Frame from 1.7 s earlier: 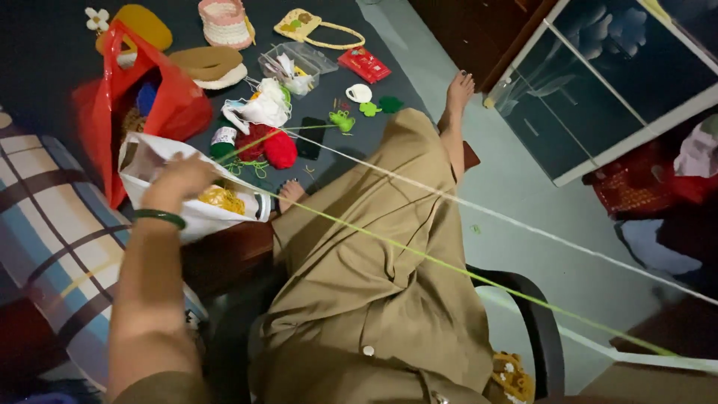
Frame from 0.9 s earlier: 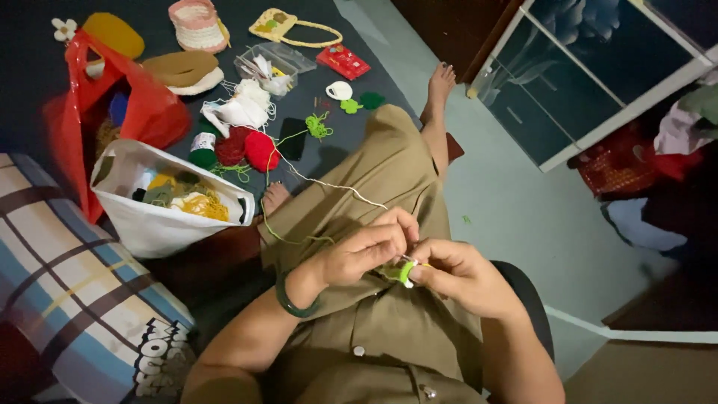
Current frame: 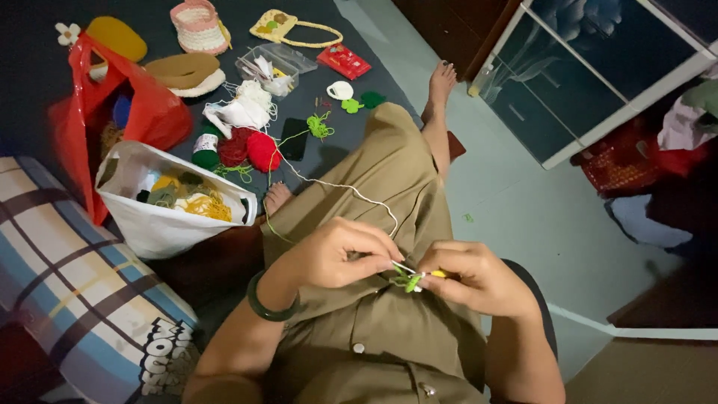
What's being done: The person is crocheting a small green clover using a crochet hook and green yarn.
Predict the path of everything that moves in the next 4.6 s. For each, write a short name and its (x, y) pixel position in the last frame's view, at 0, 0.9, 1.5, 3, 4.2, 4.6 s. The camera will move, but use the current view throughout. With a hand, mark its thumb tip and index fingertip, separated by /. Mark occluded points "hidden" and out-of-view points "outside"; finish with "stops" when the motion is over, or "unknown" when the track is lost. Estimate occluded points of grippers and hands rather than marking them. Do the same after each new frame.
small green and white crochet piece: (411, 282) (402, 260) (401, 246) (393, 234) (411, 224) (395, 223)
yellow-handled crochet hook: (433, 273) (417, 256) (419, 245) hidden hidden hidden
left hand: (392, 263)/(392, 271) (399, 233)/(402, 248) (396, 249)/(404, 217) (390, 237)/(405, 203) (402, 233)/(389, 190) (386, 227)/(385, 189)
right hand: (420, 277)/(409, 280) (414, 259)/(409, 256) (417, 253)/(412, 232) (427, 256)/(404, 240) (417, 245)/(411, 229) (418, 243)/(400, 224)

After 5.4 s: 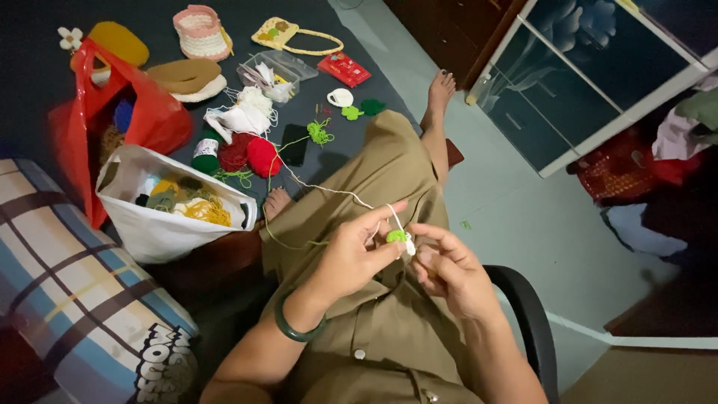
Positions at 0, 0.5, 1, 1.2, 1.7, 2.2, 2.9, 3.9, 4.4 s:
small green and white crochet piece: (401, 239) (400, 245) (401, 247) (401, 247) (410, 243) (406, 245) (401, 250) (411, 262) (407, 266)
yellow-handled crochet hook: hidden hidden hidden hidden (429, 248) (434, 253) (426, 266) hidden hidden
left hand: (401, 246)/(405, 203) (403, 249)/(411, 207) (403, 249)/(422, 222) (401, 248)/(421, 228) (414, 249)/(408, 198) (407, 251)/(405, 199) (403, 257)/(413, 210) (400, 261)/(417, 220) (394, 263)/(414, 219)
right hand: (424, 253)/(410, 227) (424, 259)/(407, 237) (420, 258)/(406, 238) (420, 255)/(408, 238) (426, 254)/(440, 229) (432, 260)/(450, 236) (433, 267)/(421, 240) (431, 268)/(414, 247) (433, 273)/(415, 261)

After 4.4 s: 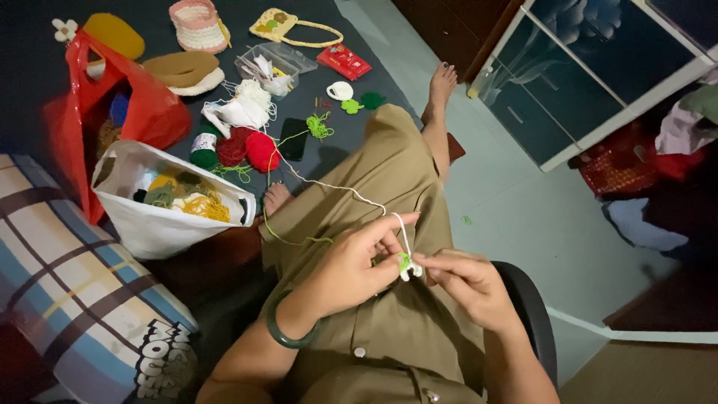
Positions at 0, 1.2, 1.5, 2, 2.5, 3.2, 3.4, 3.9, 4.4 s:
small green and white crochet piece: (407, 265) (406, 238) (396, 236) (402, 243) (413, 238) (401, 247) (398, 249) (394, 261) (400, 265)
yellow-handled crochet hook: hidden hidden (427, 251) (424, 252) (426, 263) (433, 254) (432, 257) (425, 270) (431, 285)
left hand: (394, 262)/(415, 217) (401, 245)/(377, 184) (394, 241)/(405, 195) (401, 248)/(405, 193) (410, 246)/(410, 197) (399, 254)/(392, 189) (398, 254)/(398, 194) (389, 259)/(412, 213) (398, 262)/(417, 217)
right hand: (434, 271)/(415, 260) (423, 252)/(411, 234) (432, 257)/(409, 241) (431, 258)/(413, 236) (427, 251)/(420, 231) (432, 261)/(449, 235) (432, 262)/(446, 237) (429, 275)/(430, 245) (430, 275)/(417, 255)

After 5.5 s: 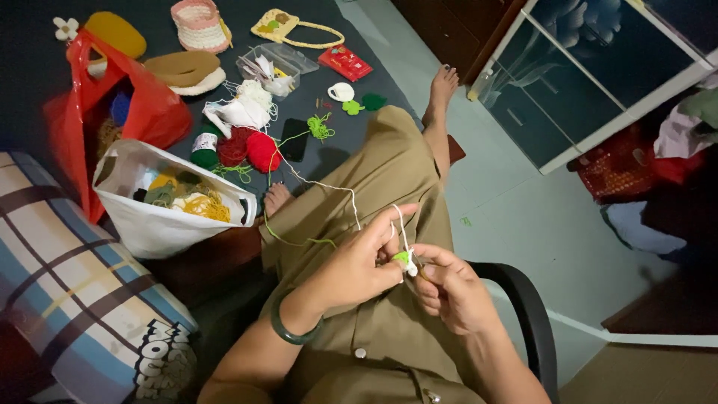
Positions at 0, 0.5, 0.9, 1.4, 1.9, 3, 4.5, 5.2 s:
small green and white crochet piece: (405, 261) (408, 259) (402, 265) (403, 245) (412, 229) (404, 242) (396, 244) (392, 243)
white yarn strand: (349, 190) (349, 189) (350, 188) (352, 189) (351, 189) (334, 197) (323, 205) (323, 204)
left hand: (401, 263)/(418, 209) (408, 258)/(416, 207) (395, 259)/(413, 213) (393, 249)/(412, 206) (408, 238)/(389, 190) (406, 251)/(402, 189) (397, 257)/(398, 188) (389, 250)/(409, 201)
right hand: (425, 269)/(409, 253) (430, 266)/(416, 250) (443, 274)/(415, 262) (436, 266)/(415, 250) (424, 251)/(417, 233) (433, 258)/(415, 235) (430, 267)/(443, 241) (427, 271)/(439, 243)

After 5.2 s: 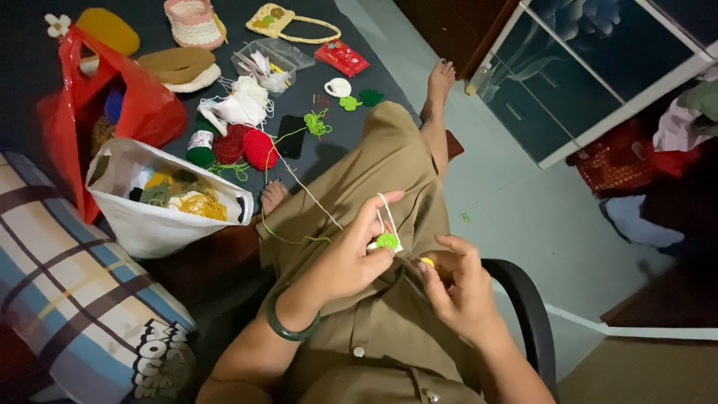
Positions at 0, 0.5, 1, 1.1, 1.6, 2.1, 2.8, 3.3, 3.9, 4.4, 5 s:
small green and white crochet piece: (388, 242) (383, 244) (389, 244) (389, 240) (395, 240) (404, 245) (425, 267) (422, 267) (417, 277) (423, 250) (421, 257)
yellow-handled crochet hook: (426, 261) (424, 263) (425, 263) (424, 261) (422, 258) (420, 253) (439, 259) (439, 262) (434, 270) (438, 250) (439, 255)
left hand: (386, 249)/(406, 199) (381, 252)/(405, 208) (390, 248)/(411, 221) (392, 245)/(411, 235) (401, 243)/(410, 239) (411, 248)/(418, 226) (407, 250)/(388, 242) (421, 257)/(406, 268) (408, 248)/(389, 268) (415, 256)/(427, 236) (408, 256)/(418, 226)
right hand: (424, 269)/(436, 242) (424, 269)/(439, 243) (437, 267)/(432, 243) (435, 265)/(430, 239) (429, 261)/(434, 228) (431, 255)/(430, 230) (427, 265)/(426, 266) (424, 267)/(425, 273) (421, 277)/(423, 284) (425, 258)/(422, 259) (426, 268)/(421, 260)

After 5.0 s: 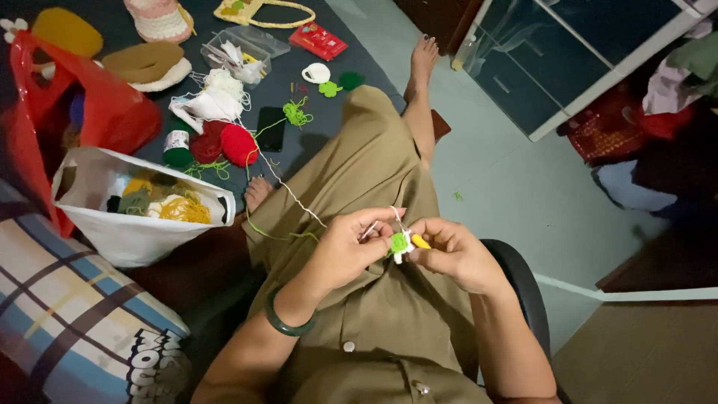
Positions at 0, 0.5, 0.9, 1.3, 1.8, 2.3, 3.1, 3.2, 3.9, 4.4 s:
small green and white crochet piece: (401, 245) (399, 242) (399, 239) (395, 242) (389, 248) (388, 246) (395, 232) (394, 232) (383, 238) (380, 240)
left hand: (387, 245)/(397, 214) (388, 242)/(396, 204) (386, 241)/(400, 200) (389, 244)/(399, 200) (391, 258)/(399, 200) (391, 259)/(397, 198) (398, 236)/(384, 183) (397, 238)/(382, 183) (387, 238)/(381, 185) (384, 244)/(385, 190)
right hand: (406, 257)/(401, 248) (416, 248)/(402, 223) (409, 254)/(405, 224) (417, 245)/(399, 228) (419, 248)/(402, 233) (418, 248)/(402, 235) (416, 240)/(419, 220) (419, 242)/(427, 219) (422, 246)/(432, 219) (420, 254)/(422, 223)

